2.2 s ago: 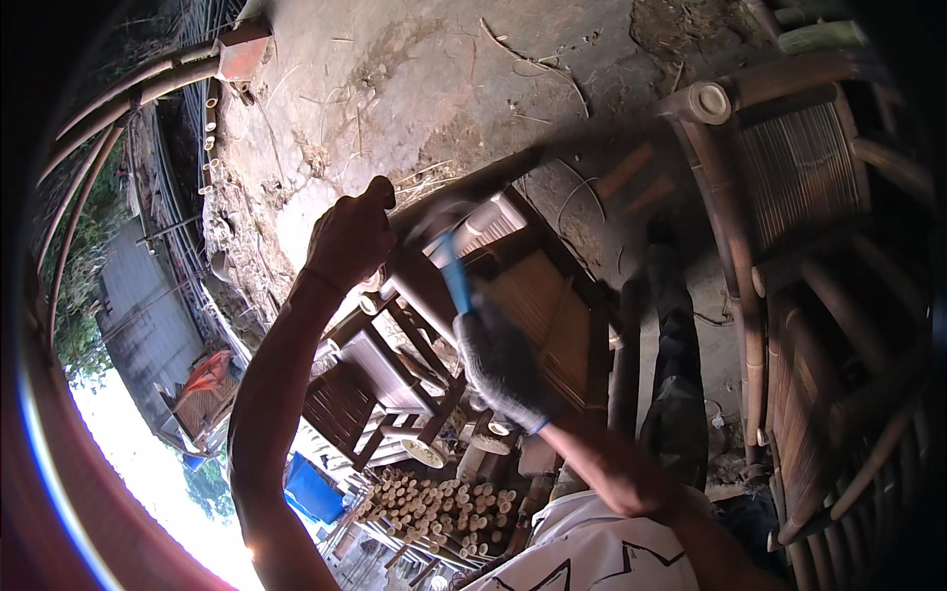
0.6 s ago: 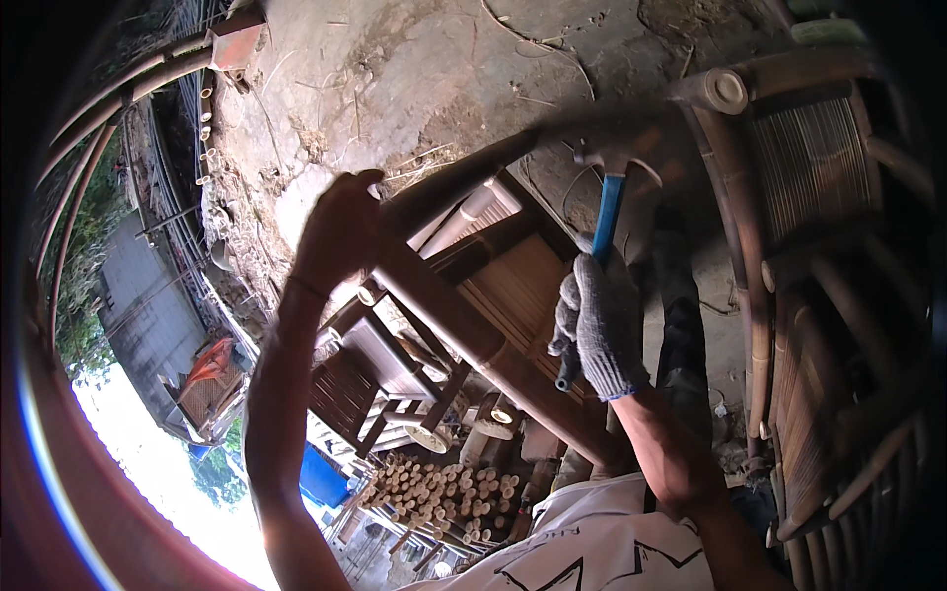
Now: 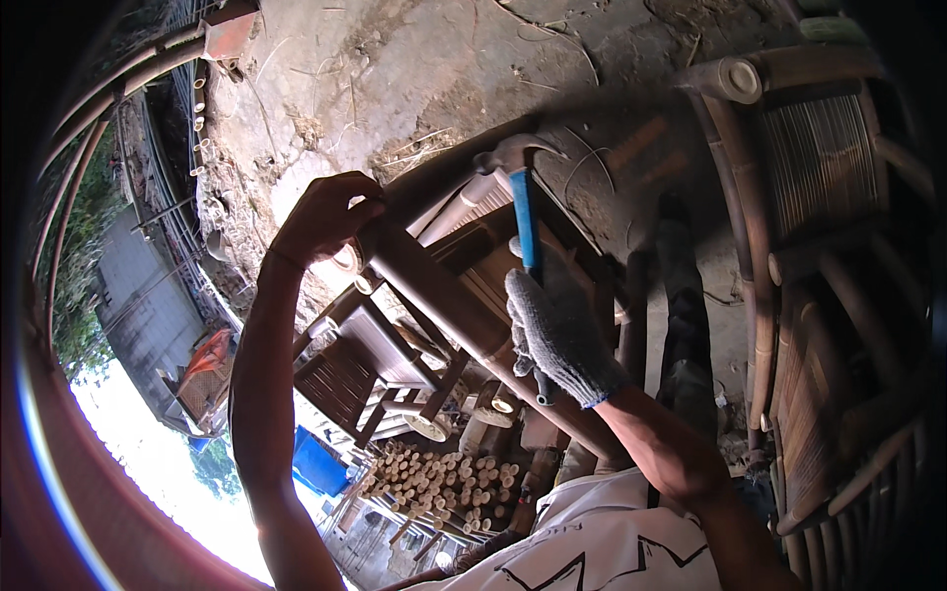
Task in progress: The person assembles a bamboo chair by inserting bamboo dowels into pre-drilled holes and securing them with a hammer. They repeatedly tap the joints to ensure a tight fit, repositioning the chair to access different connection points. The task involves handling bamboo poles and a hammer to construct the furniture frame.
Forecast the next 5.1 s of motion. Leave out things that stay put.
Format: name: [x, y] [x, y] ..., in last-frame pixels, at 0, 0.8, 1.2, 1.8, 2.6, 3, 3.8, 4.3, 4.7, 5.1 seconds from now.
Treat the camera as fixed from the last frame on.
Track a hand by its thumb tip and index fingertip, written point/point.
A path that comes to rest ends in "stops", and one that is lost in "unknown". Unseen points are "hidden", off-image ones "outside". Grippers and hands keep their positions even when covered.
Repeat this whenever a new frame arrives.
claw hammer with blue handle: [524, 219] [502, 201] [461, 205] [442, 231] [444, 247] [455, 283] [527, 467] [517, 479] [488, 472] [588, 473]
bamboo armchair: [496, 281] [496, 281] [444, 287] [456, 285] [471, 282] [497, 298] [499, 307] stops
left hand: [377, 209]/[376, 200] [362, 189]/[360, 192] [306, 169]/[336, 185] [308, 177]/[341, 184] [315, 175]/[338, 179] [295, 166]/[315, 168] [543, 465]/[558, 470] [528, 493]/[542, 481] [454, 466]/[458, 461] [416, 404]/[418, 403]
right hand: [514, 278]/[515, 249] [487, 265]/[490, 264] [466, 262]/[470, 280] [454, 275]/[469, 291] [443, 263]/[448, 301] [456, 316]/[470, 347] [562, 503]/[566, 487] [554, 503]/[558, 495] [491, 482]/[497, 487] [569, 462]/[567, 463]

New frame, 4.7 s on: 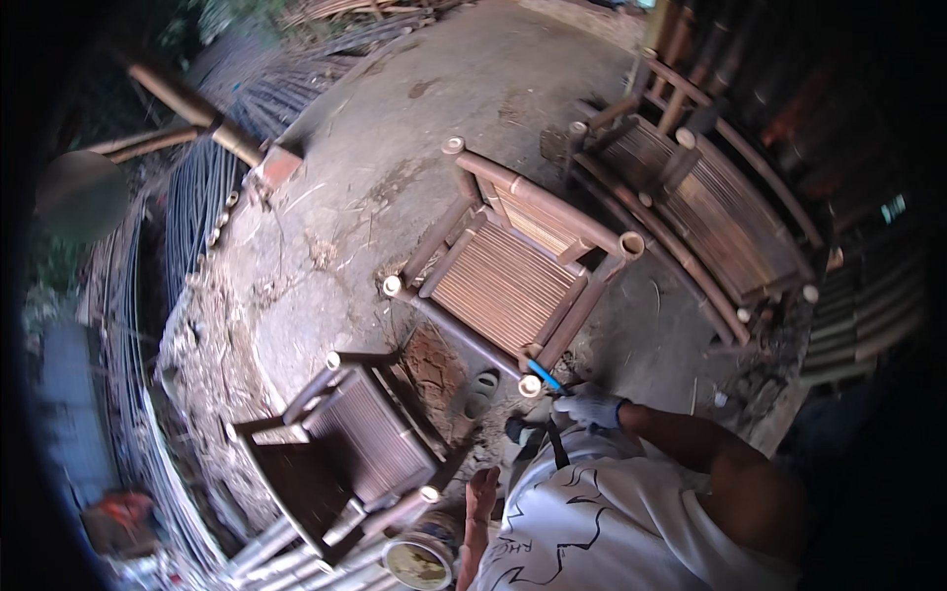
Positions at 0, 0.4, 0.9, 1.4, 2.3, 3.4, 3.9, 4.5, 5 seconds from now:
claw hammer with blue handle: [547, 378] [640, 368] [667, 295] [671, 253] [674, 244] [675, 243] [689, 257] [672, 279] [664, 330]
bamboo armchair: [511, 273] [511, 273] [511, 273] [505, 269] [510, 269] [508, 270] [513, 281] [501, 278] [488, 277]
left hand: [495, 467]/[496, 477] [420, 453]/[421, 460] [358, 304]/[358, 313] [469, 152]/[458, 150] [461, 147]/[447, 150] [456, 143]/[448, 147] [473, 145]/[464, 149] [437, 142]/[452, 157] [396, 169]/[405, 181]
right hand: [556, 405]/[565, 410] [617, 374]/[617, 379] [655, 293]/[650, 291] [656, 253]/[655, 248] [642, 255]/[642, 253] [645, 246]/[647, 254] [657, 258]/[662, 263] [650, 284]/[650, 279] [642, 336]/[640, 324]

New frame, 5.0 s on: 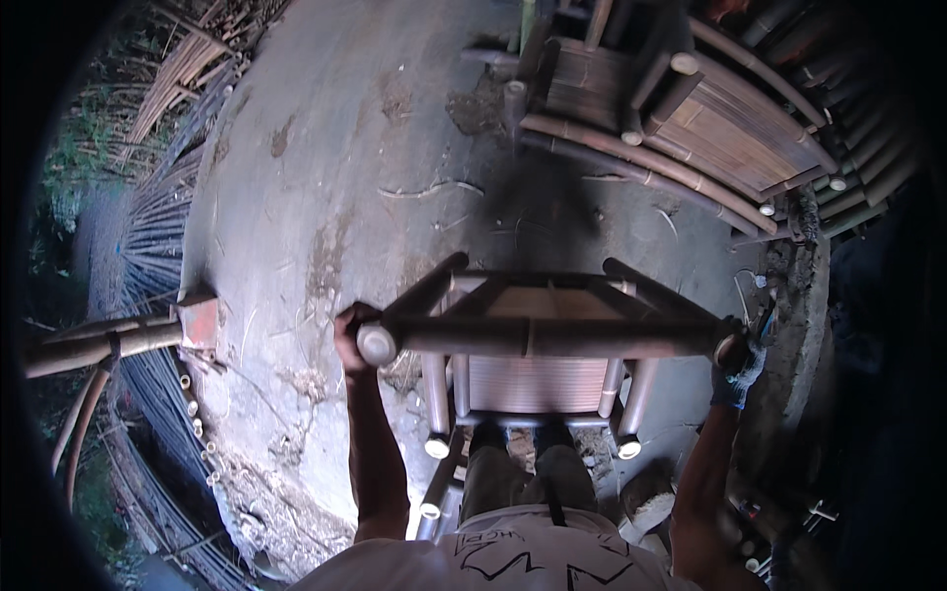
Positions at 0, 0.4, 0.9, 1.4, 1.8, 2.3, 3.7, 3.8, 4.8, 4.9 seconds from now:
claw hammer with blue handle: [765, 322] [783, 307] [778, 158] outside outside outside [375, 67] [364, 85] [619, 211] [645, 230]
bamboo armchair: [536, 343] [536, 330] [413, 262] [299, 140] [310, 62] [347, 56] [374, 59] stops
left hand: [345, 308]/[369, 315] [315, 310]/[331, 316] [147, 364]/[162, 369] [94, 248]/[100, 251] [134, 124]/[141, 126] [217, 55]/[219, 58] [287, 57]/[294, 60] [315, 80]/[320, 83] [465, 128]/[468, 118] [498, 155]/[501, 145]
right hand: [747, 337]/[737, 322] [770, 326]/[758, 309] [758, 199]/[739, 181] outside outside outside [359, 73]/[369, 80] [343, 97]/[352, 104] [429, 367]/[434, 375] [433, 385]/[433, 389]

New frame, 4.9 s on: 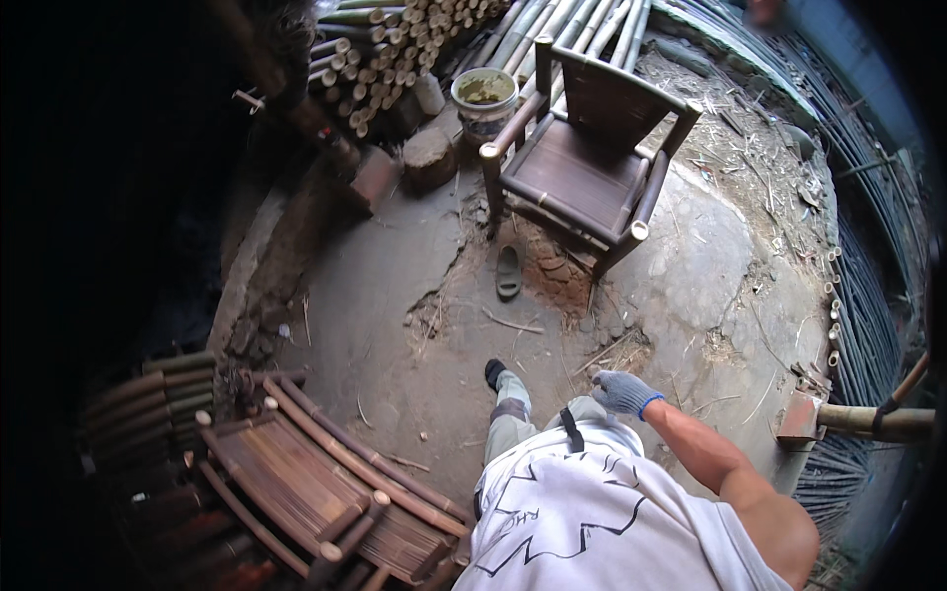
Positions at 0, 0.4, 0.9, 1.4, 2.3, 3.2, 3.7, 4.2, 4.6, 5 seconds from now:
claw hammer with blue handle: [400, 457] [338, 380] [407, 385] [367, 285] [415, 158] [535, 287] [530, 181] [538, 246] [517, 254] [501, 327]
bamboo armchair with greenish side rail: [589, 155] [589, 155] [579, 144] [567, 139] [560, 211] [613, 264] [578, 326] [542, 380] [517, 391] [502, 408]
left hand: [493, 524]/[488, 530] [353, 378]/[349, 394] [410, 357]/[414, 371] [374, 281]/[386, 292] [416, 161]/[429, 171] [526, 300]/[523, 319] [535, 192]/[533, 200] [541, 253]/[526, 262] [521, 262]/[510, 265] [486, 338]/[486, 339]
right hand: [596, 392]/[598, 381] [627, 219]/[634, 200] [603, 85]/[607, 75] [576, 85]/[584, 78] [526, 207]/[562, 209] [593, 311]/[615, 331] [523, 405]/[516, 418] [450, 438]/[450, 447] [411, 418]/[407, 433] [425, 333]/[430, 332]

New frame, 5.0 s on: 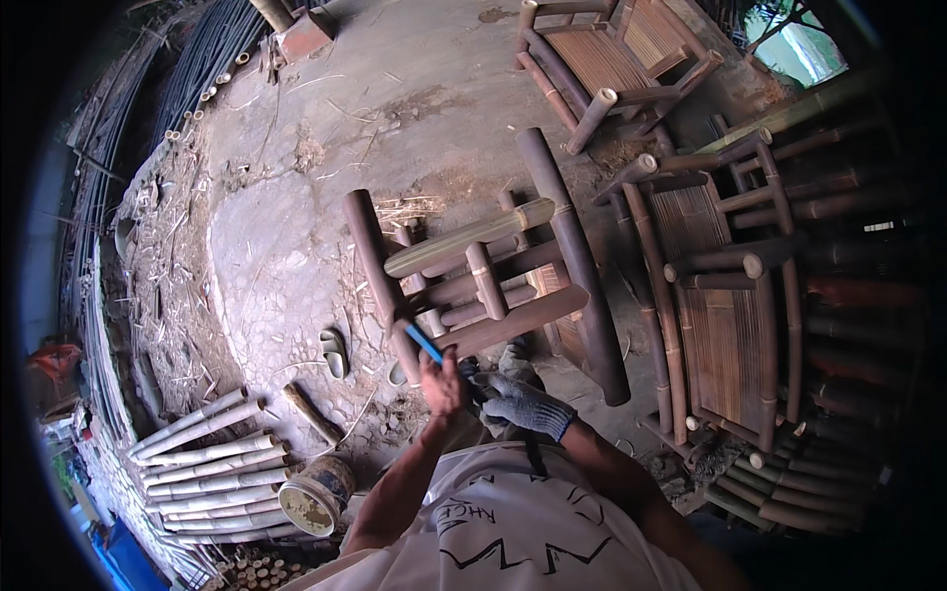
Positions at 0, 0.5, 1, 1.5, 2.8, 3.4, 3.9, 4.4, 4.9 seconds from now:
claw hammer with blue handle: [428, 347] [655, 305] [622, 300] [639, 309] [611, 225] [589, 237] [635, 250] [645, 307] [406, 264]
bamboo armchair with greenish side rail: [488, 278] [479, 291] [467, 292] [469, 287] [475, 287] [472, 289] [471, 291] [469, 298] [484, 289]
left hand: [446, 350]/[450, 346] [395, 345]/[390, 363] [376, 328]/[375, 350] [366, 283]/[366, 313] [516, 247]/[511, 213] [516, 247]/[516, 215] [512, 234]/[496, 214] [483, 305]/[461, 319] [449, 328]/[419, 343]
right hand: [488, 403]/[483, 400] [631, 329]/[628, 330] [604, 325]/[600, 331] [608, 324]/[613, 338] [624, 246]/[617, 250] [601, 257]/[607, 272] [635, 284]/[635, 295] [636, 330]/[637, 338] [442, 255]/[426, 243]

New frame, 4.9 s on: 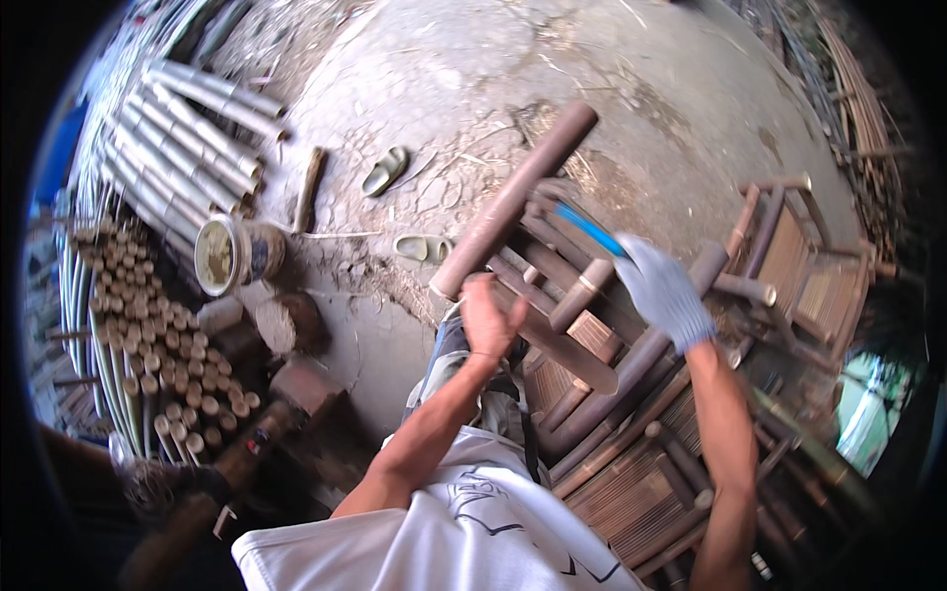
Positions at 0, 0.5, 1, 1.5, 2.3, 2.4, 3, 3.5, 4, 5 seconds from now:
claw hammer with blue handle: [592, 232] [431, 217] [458, 196] [480, 132] [537, 378] [539, 394] [622, 476] [596, 345] [574, 246] [574, 244]
left hand: [528, 297]/[491, 275] [484, 294]/[452, 285] [484, 295]/[453, 290] [478, 299]/[447, 292] [549, 413]/[525, 402] [548, 432]/[515, 420] [567, 459]/[568, 464] [525, 278]/[524, 273] [514, 191]/[510, 187] [514, 190]/[513, 190]
right hand: [627, 269]/[625, 242] [455, 206]/[456, 204] [479, 182]/[471, 186] [517, 134]/[518, 132] [505, 427]/[514, 422] [508, 437]/[514, 435] [576, 474]/[566, 489] [566, 369]/[560, 367] [556, 276]/[557, 269] [555, 264]/[553, 270]

